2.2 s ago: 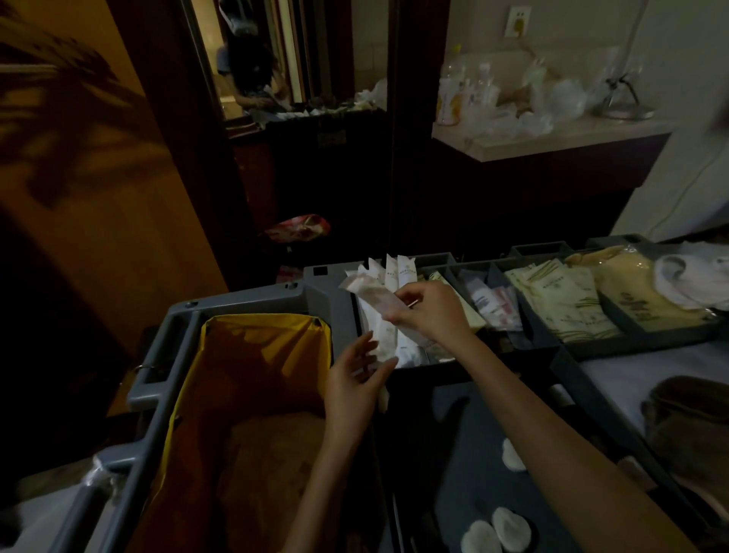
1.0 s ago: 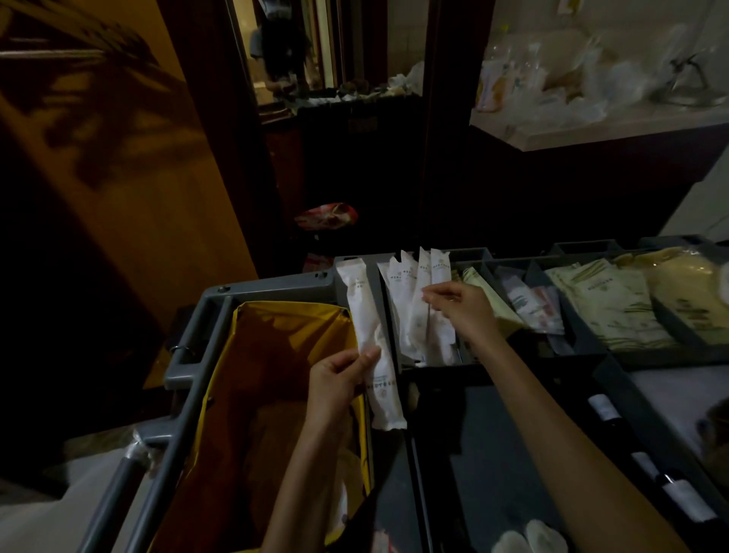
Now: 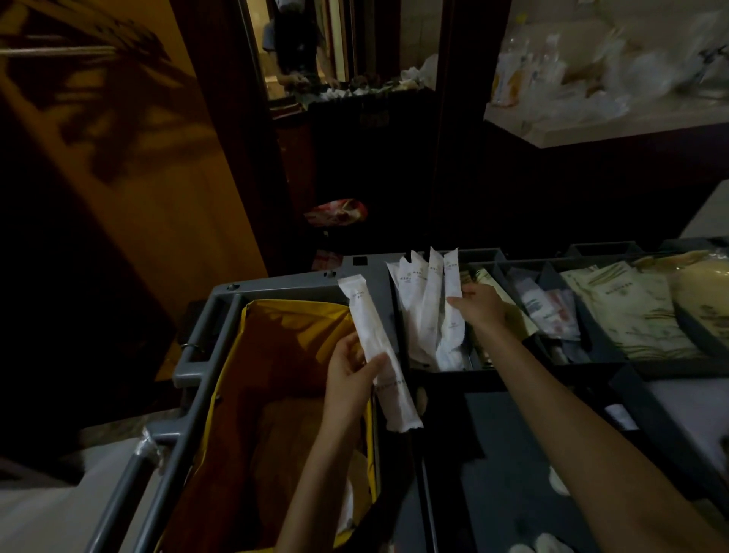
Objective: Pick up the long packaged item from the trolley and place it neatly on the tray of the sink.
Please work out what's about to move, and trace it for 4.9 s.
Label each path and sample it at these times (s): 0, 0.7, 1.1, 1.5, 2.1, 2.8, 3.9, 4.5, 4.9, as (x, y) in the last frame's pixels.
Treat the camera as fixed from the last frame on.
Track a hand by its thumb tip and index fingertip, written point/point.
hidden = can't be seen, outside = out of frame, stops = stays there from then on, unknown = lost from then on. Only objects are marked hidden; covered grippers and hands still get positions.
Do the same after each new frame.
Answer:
long white amenity packet: (380, 352) (399, 362) (404, 368) (411, 363) (471, 406) outside hidden hidden hidden
long white amenity packet: (452, 308) (442, 303) (449, 355) (460, 358) (508, 414) outside hidden hidden hidden
left hand: (384, 354)/(370, 333) (407, 382)/(405, 330) (394, 374)/(404, 342) (388, 356)/(383, 347) (473, 393)/(483, 390) outside unknown
right hand: (449, 297)/(452, 296) (443, 300)/(436, 287) (441, 327)/(433, 336) (461, 342)/(451, 348) (514, 395)/(505, 396) outside unknown

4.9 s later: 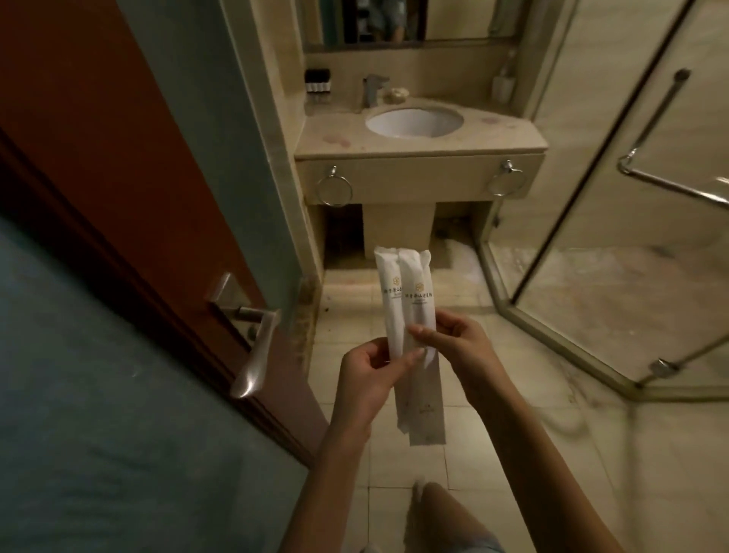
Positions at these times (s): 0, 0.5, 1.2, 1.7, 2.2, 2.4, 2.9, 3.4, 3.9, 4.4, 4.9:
long white amenity packet: (394, 337) (419, 205) (365, 148) (333, 110) (328, 96) (328, 90) (323, 97) (317, 101) (318, 107) (317, 113) (316, 124)
long white amenity packet: (423, 344) (438, 208) (379, 150) (343, 114) (338, 90) (338, 88) (331, 93) (324, 99) (324, 105) (324, 111) (323, 122)
left hand: (424, 351)/(412, 338) (439, 213)/(429, 207) (380, 147)/(373, 152) (343, 111)/(339, 111) (338, 93)/(336, 102) (338, 90)/(337, 89) (330, 94)/(330, 98) (324, 94)/(322, 104) (326, 102)/(323, 110) (326, 109)/(322, 115) (325, 119)/(320, 127)
right hand: (409, 327)/(406, 311) (431, 192)/(430, 188) (374, 144)/(372, 140) (338, 108)/(340, 104) (337, 83)/(335, 83) (339, 80)/(336, 79) (336, 86)/(333, 84) (348, 98)/(348, 103) (349, 104)/(349, 108) (351, 111)/(351, 115) (350, 119)/(351, 119)

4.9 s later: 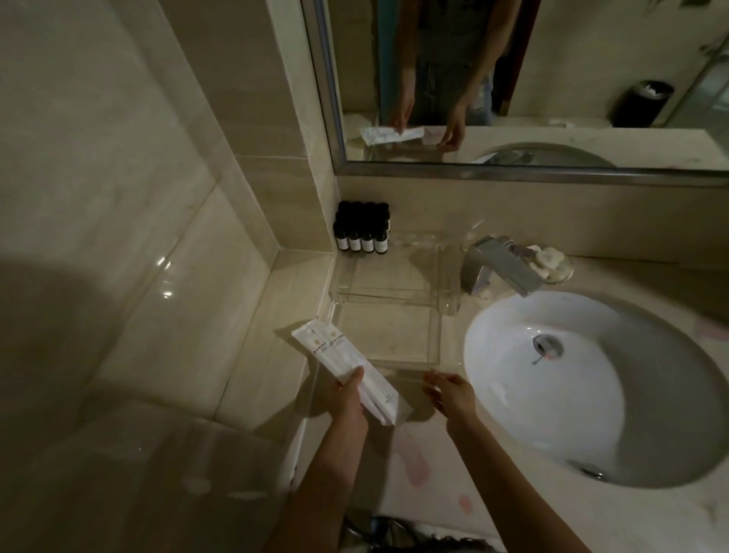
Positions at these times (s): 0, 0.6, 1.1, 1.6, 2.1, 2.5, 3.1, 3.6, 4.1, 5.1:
long white amenity packet: (346, 375) (338, 390) (329, 400) (338, 412) (342, 356) (355, 346) (368, 350) (371, 336) (385, 318) (383, 317)
long white amenity packet: (363, 368) (354, 381) (348, 393) (359, 403) (386, 333) (386, 325) (388, 319) (382, 319) hidden hidden
clear acrylic drawer tray: (385, 333) (387, 351) stops
left hand: (368, 371)/(354, 373) (360, 384)/(346, 383) (356, 405)/(344, 396) (363, 418)/(361, 406) (361, 362)/(361, 360) (365, 350)/(364, 350) (379, 352)/(375, 349) (382, 337)/(386, 337) (386, 324)/(395, 325) (362, 340)/(362, 305)
right hand: (428, 376)/(430, 378) (424, 394)/(422, 407) (404, 409)/(407, 406) (365, 443)/(377, 436) (405, 343)/(403, 358) (414, 326)/(413, 329) (396, 333)/(386, 320) (401, 337)/(394, 324) (418, 333)/(410, 321) (410, 334)/(403, 321)

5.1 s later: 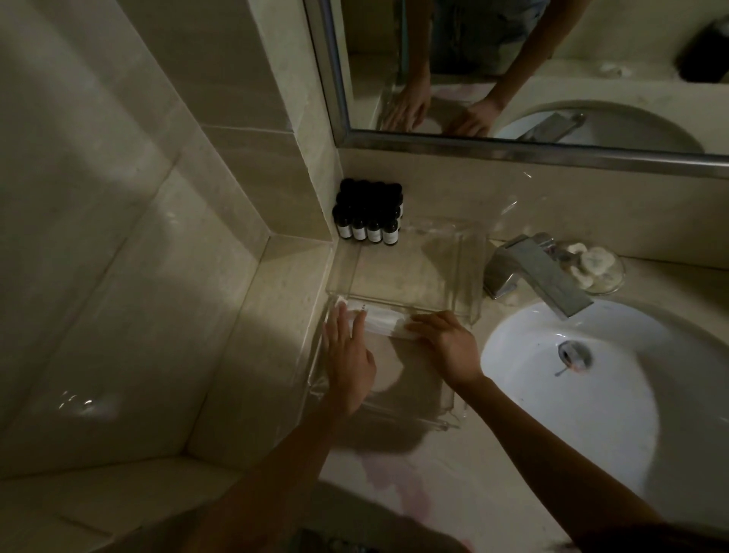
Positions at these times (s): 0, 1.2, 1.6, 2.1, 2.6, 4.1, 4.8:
left hand: (361, 349)/(363, 308) (401, 408)/(408, 390) outside unknown
right hand: (417, 344)/(410, 328) (463, 415)/(463, 399) outside unknown

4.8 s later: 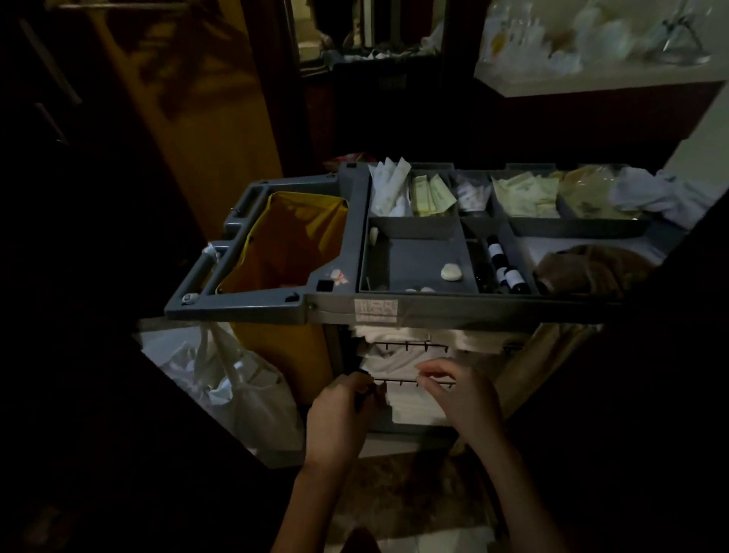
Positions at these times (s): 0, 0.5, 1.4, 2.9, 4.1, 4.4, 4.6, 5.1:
long white amenity packet: (392, 187) (392, 187) (391, 187) (347, 178) (349, 211) (347, 210) (348, 209) (348, 217)
left hand: (373, 394)/(377, 377) (365, 249)/(370, 239) (359, 216)/(366, 209) (349, 166)/(349, 163) (348, 200)/(351, 202) (345, 200)/(348, 202) (344, 197)/(348, 197) (333, 185)/(334, 182)
right hand: (418, 378)/(415, 370) (400, 260)/(400, 256) (388, 191)/(398, 183) (351, 199)/(359, 188) (379, 187)/(391, 185) (366, 193)/(383, 193) (363, 194)/(379, 194) (374, 189)/(375, 192)

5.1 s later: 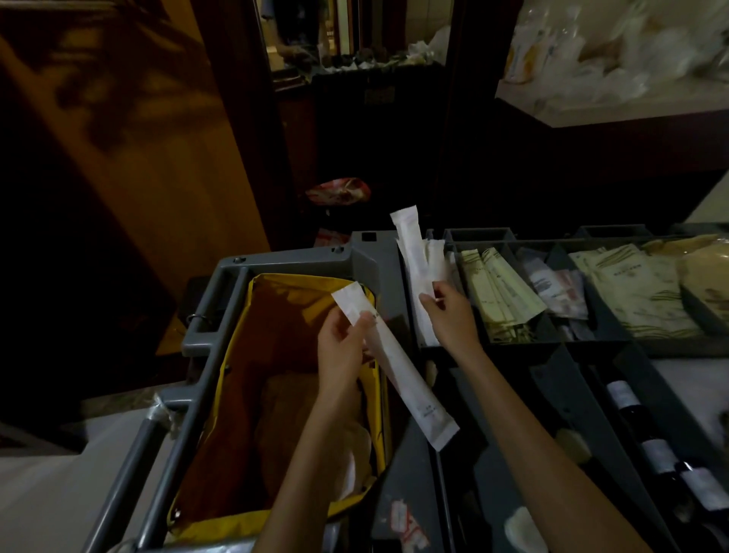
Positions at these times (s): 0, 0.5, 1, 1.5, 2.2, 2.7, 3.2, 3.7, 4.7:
long white amenity packet: (395, 365) (410, 356) (463, 362) (583, 380) outside hidden hidden hidden hidden
long white amenity packet: (418, 277) (441, 303) (503, 358) (598, 392) outside hidden hidden hidden hidden
left hand: (367, 311)/(365, 300) (381, 299)/(390, 301) (444, 297)/(454, 305) (585, 324)/(582, 353) outside unknown
right hand: (422, 295)/(424, 300) (440, 323)/(438, 315) (508, 381)/(501, 369) (612, 432)/(632, 395) outside unknown

